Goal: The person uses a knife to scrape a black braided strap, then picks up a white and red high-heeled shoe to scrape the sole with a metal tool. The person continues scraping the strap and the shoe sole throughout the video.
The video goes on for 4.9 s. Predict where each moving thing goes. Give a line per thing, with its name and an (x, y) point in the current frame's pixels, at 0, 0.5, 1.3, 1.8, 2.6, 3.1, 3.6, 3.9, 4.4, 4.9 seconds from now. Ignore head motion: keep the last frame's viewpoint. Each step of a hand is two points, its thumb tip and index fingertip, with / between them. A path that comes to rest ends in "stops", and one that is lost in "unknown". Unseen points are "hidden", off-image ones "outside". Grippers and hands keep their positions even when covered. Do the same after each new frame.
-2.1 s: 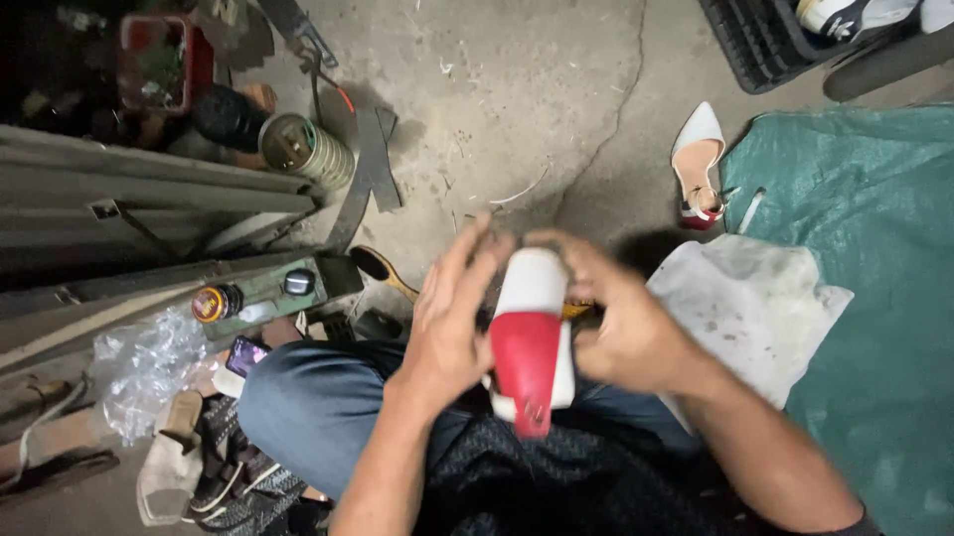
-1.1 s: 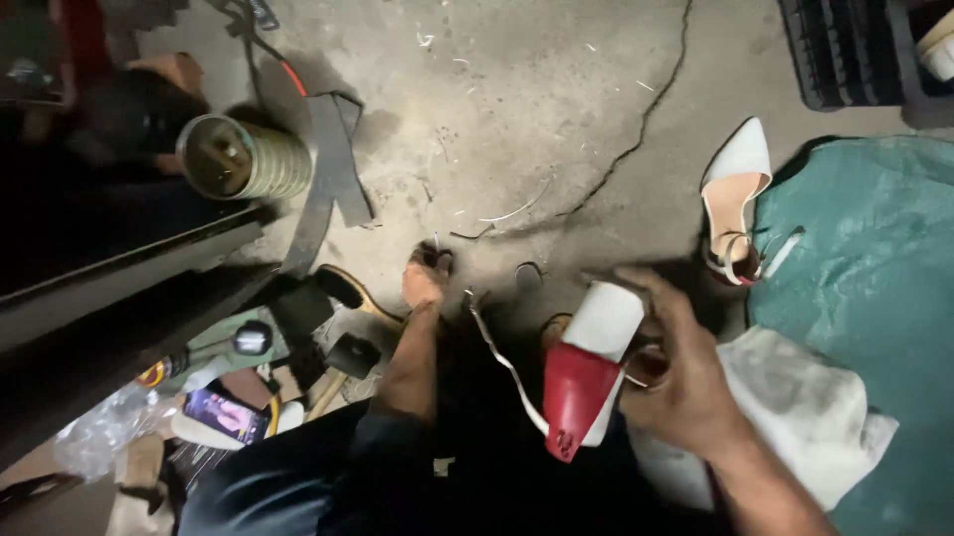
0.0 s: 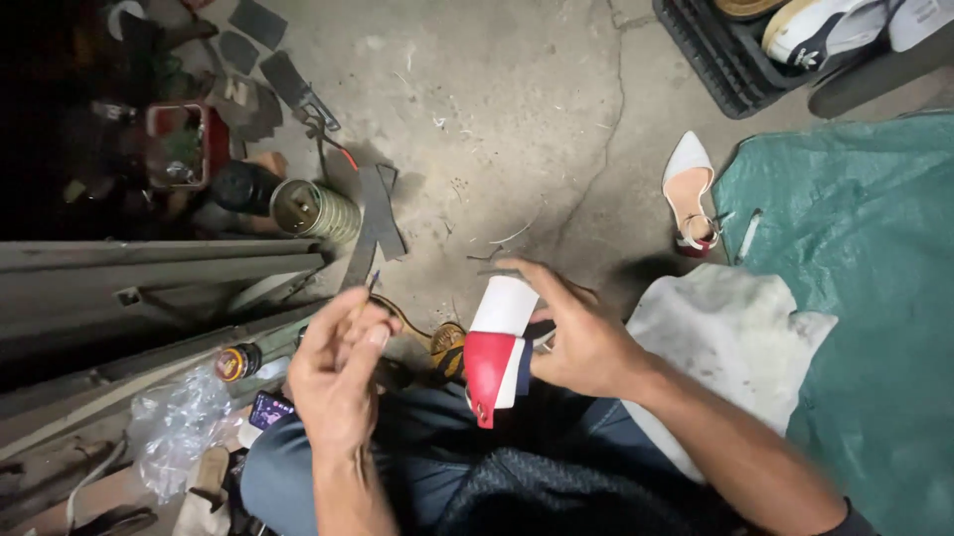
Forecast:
white, red and navy high-heeled shoe: (496, 351) (500, 456) (503, 465) (505, 469) (517, 457) (509, 456) (508, 453) (506, 458) (516, 464) (523, 466)
dark square rubber sole piece: (504, 272) (493, 361) (493, 371) (493, 369) (495, 369) (497, 367) (503, 364) (508, 367) (517, 363) (527, 364)
thin blue-tipped marking pen: (370, 287) (498, 451) (510, 449) (514, 452) (515, 449) (493, 424) (493, 421) (478, 412) (485, 420) (501, 417)
left hand: (380, 335)/(363, 294) (479, 493)/(480, 473) (495, 488)/(493, 477) (500, 484)/(502, 466) (504, 493)/(508, 469) (488, 478)/(492, 456) (484, 470)/(483, 455) (473, 464)/(471, 450) (477, 474)/(473, 456) (488, 470)/(481, 458)
right hand: (522, 353)/(501, 266) (523, 454)/(491, 352) (521, 468)/(494, 362) (520, 465)/(496, 358) (520, 464)/(497, 360) (515, 466)/(498, 355) (518, 464)/(505, 352) (523, 472)/(502, 356) (537, 475)/(512, 354) (539, 476)/(524, 355)

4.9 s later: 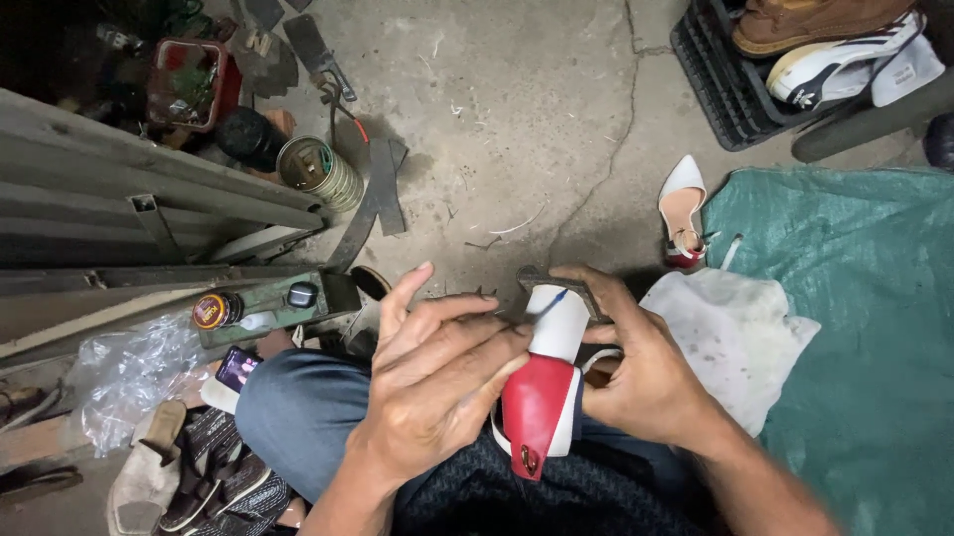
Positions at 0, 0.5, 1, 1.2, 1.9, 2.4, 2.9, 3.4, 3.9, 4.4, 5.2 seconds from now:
white, red and navy high-heeled shoe: (544, 378) (563, 382) (566, 389) (568, 386) (630, 387) (648, 377) (670, 366) (670, 359) (710, 332) (706, 354) (694, 345)
dark square rubber sole piece: (560, 283) (578, 281) (580, 286) (581, 283) (617, 279) (629, 271) (638, 264) (628, 265) (640, 263) (633, 274) (628, 266)
thin blue-tipped marking pen: (546, 308) (542, 305) (534, 309) (551, 306) (565, 321) (573, 323) (592, 320) (589, 316) (599, 351) (616, 338) (613, 333)
left hand: (526, 359)/(524, 341) (525, 359)/(526, 344) (522, 360)/(521, 342) (528, 360)/(527, 344) (551, 384)/(549, 364) (566, 385)/(569, 361) (588, 385)/(589, 365) (582, 386)/(589, 355) (576, 404)/(583, 388) (601, 383)/(610, 362) (593, 384)/(607, 360)
right hand: (558, 390)/(559, 274) (566, 387)/(584, 272) (563, 394)/(582, 281) (567, 391)/(588, 275) (608, 349)/(620, 274) (657, 303)/(642, 266) (651, 306)/(653, 264) (625, 343)/(647, 258) (697, 294)/(658, 247) (694, 293)/(659, 261) (697, 308)/(660, 260)

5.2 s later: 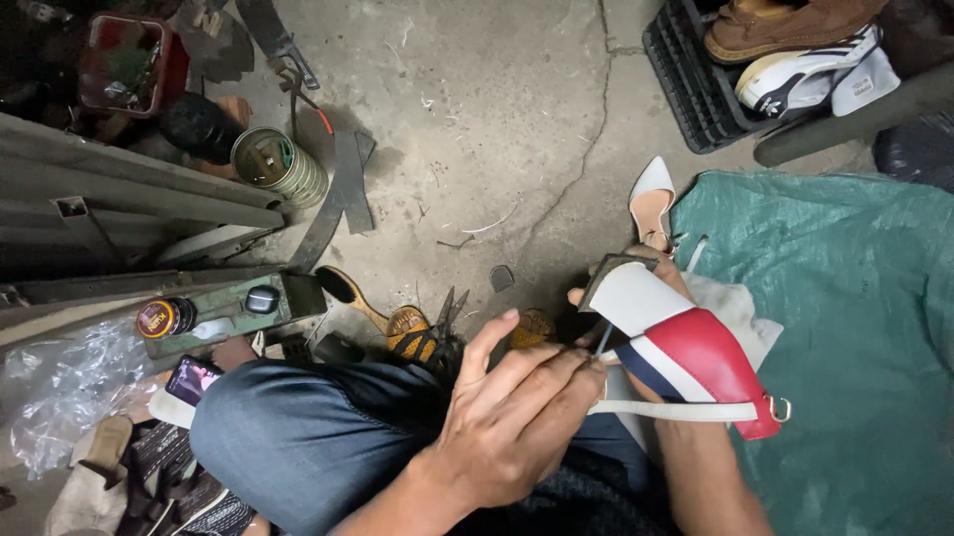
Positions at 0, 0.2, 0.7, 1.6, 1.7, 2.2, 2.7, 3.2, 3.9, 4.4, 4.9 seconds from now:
white, red and navy high-heeled shoe: (675, 345) (674, 341) (663, 327) (684, 347) (683, 348) (676, 345) (667, 341) (655, 333) (587, 392) (621, 389) (591, 372)
dark square rubber sole piece: (611, 266) (617, 265) (612, 255) (610, 282) (609, 281) (606, 279) (605, 272) (604, 264) (592, 298) (605, 292) (605, 287)
thin blue-tipped marking pen: (604, 339) (597, 329) (577, 319) (609, 344) (606, 343) (606, 341) (596, 331) (582, 328) (536, 333) (566, 332) (545, 337)
left hand: (584, 391)/(599, 368) (588, 383)/(592, 353) (573, 371)/(570, 341) (594, 387)/(604, 364) (589, 386)/(602, 359) (594, 386)/(603, 361) (585, 380)/(593, 353) (578, 384)/(582, 355) (516, 386)/(514, 370) (550, 387)/(549, 375) (528, 393)/(529, 381)
right hand: (679, 310)/(642, 260) (678, 302)/(641, 251) (682, 324)/(644, 262) (683, 298)/(620, 267) (677, 291)/(619, 261) (651, 281)/(613, 254) (643, 287)/(619, 258) (637, 301)/(624, 268) (570, 387)/(593, 289) (598, 351)/(610, 284) (578, 382)/(608, 281)

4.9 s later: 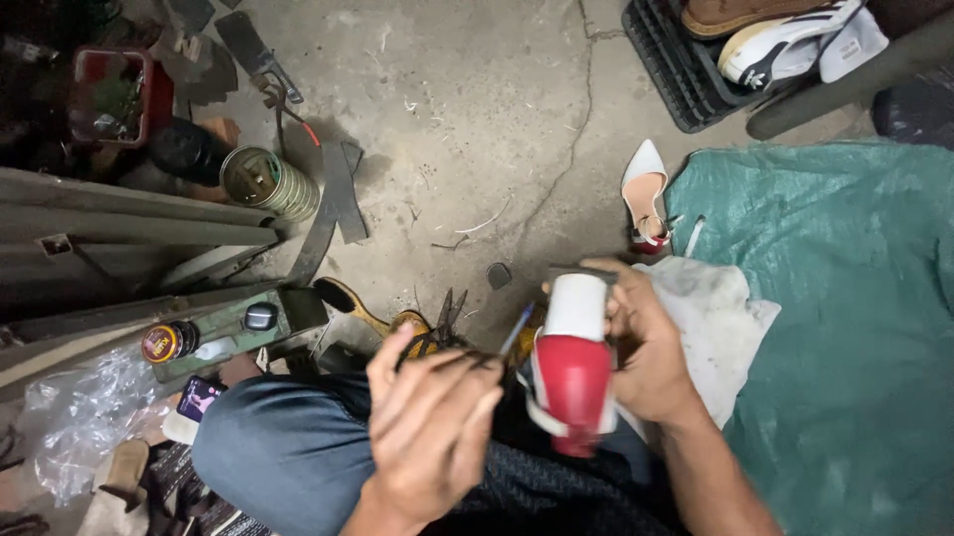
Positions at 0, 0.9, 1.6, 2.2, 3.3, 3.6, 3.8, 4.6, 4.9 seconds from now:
white, red and navy high-heeled shoe: (572, 360) (543, 325) (531, 362) (540, 372) (668, 315) (670, 331) (666, 336) (631, 339) (582, 279)
dark square rubber sole piece: (581, 272) (547, 277) (548, 279) (557, 280) (586, 254) (583, 266) (581, 271) (590, 254) (584, 199)
thin blue-tipped marking pen: (516, 331) (563, 326) (530, 309) (528, 305) (552, 336) (566, 335) (568, 337) (533, 316) hidden
left hand: (502, 389)/(500, 376) (551, 376)/(551, 347) (520, 365)/(516, 346) (510, 365)/(508, 350) (537, 399)/(544, 375) (552, 391)/(563, 373) (557, 387)/(566, 367) (529, 369)/(533, 348) (449, 336)/(461, 309)
right hand: (560, 372)/(583, 266) (545, 364)/(549, 271) (538, 369)/(549, 270) (543, 375)/(560, 271) (660, 282)/(610, 236) (680, 290)/(598, 251) (669, 297)/(601, 259) (626, 272)/(604, 245) (574, 279)/(583, 196)

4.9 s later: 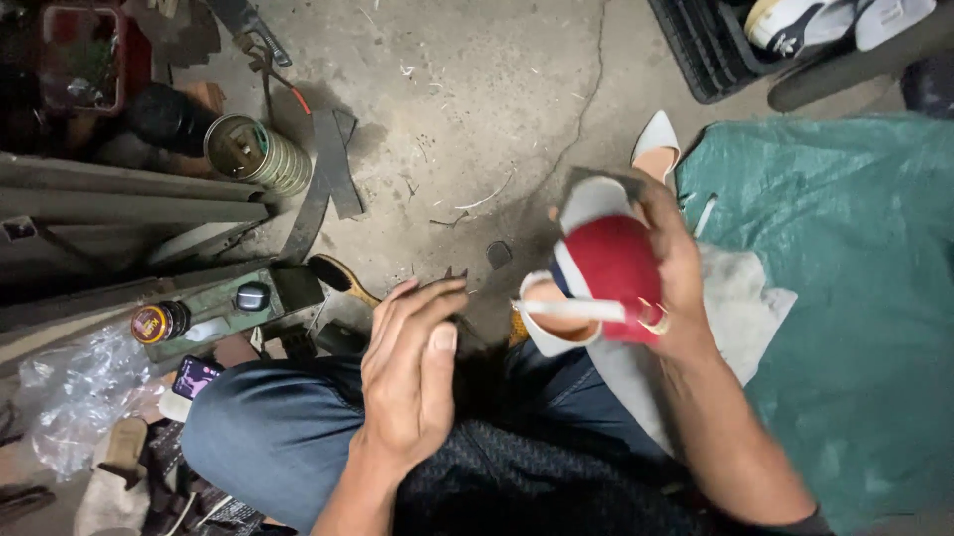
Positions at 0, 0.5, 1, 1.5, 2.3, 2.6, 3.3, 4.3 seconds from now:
white, red and navy high-heeled shoe: (599, 268) (517, 247) (478, 225) (511, 199) (574, 211) stops
dark square rubber sole piece: (605, 182) (522, 179) (536, 150) (591, 106) (574, 119) (556, 125) (518, 152) (522, 193)
large scissors with black wrapped handles: (452, 281) (452, 281) (452, 281) (452, 281) (445, 288) (443, 289) (445, 304) (428, 273)
left hand: (454, 331)/(467, 302) (506, 271)/(508, 258) (467, 236)/(459, 215) (506, 218)/(506, 217) (489, 234)/(485, 224) (437, 300)/(420, 296) (436, 343)/(420, 329) (444, 294)/(434, 276)
right hand: (590, 270)/(604, 177) (517, 242)/(524, 169) (547, 217)/(545, 122) (646, 106)/(603, 81) (608, 120)/(581, 99) (581, 129)/(558, 101) (533, 153)/(520, 117) (528, 189)/(526, 184)

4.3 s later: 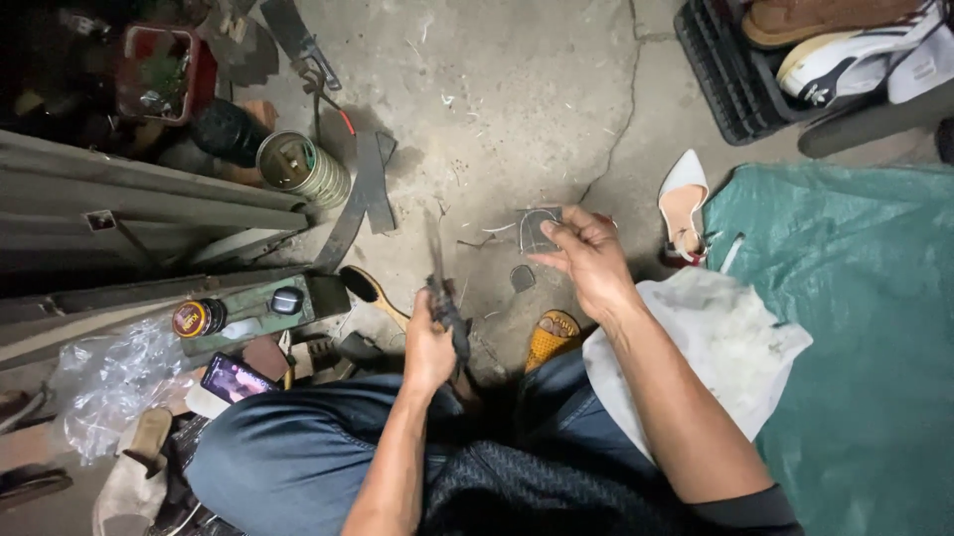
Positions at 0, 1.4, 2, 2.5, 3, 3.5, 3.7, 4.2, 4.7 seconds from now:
dark square rubber sole piece: (540, 229) (542, 289) (534, 305) (531, 316) (543, 315) stops
large scissors with black wrapped handles: (443, 298) (398, 394) (422, 361) (419, 341) (437, 326) (458, 311) (464, 311) (464, 314) (471, 327)
left hand: (457, 320)/(448, 301) (481, 416)/(477, 337) (483, 423)/(483, 349) (492, 421)/(482, 339) (497, 409)/(492, 341) (507, 412)/(505, 339) (502, 409)/(503, 345) (506, 407)/(501, 343) (504, 404)/(502, 357)
right hand: (546, 226)/(544, 221) (546, 301)/(540, 287) (538, 313)/(531, 301) (535, 327)/(528, 314) (542, 326)/(536, 314) (543, 327)/(539, 322) (540, 326)/(535, 316) (539, 332)/(538, 329) (536, 331)/(533, 318)

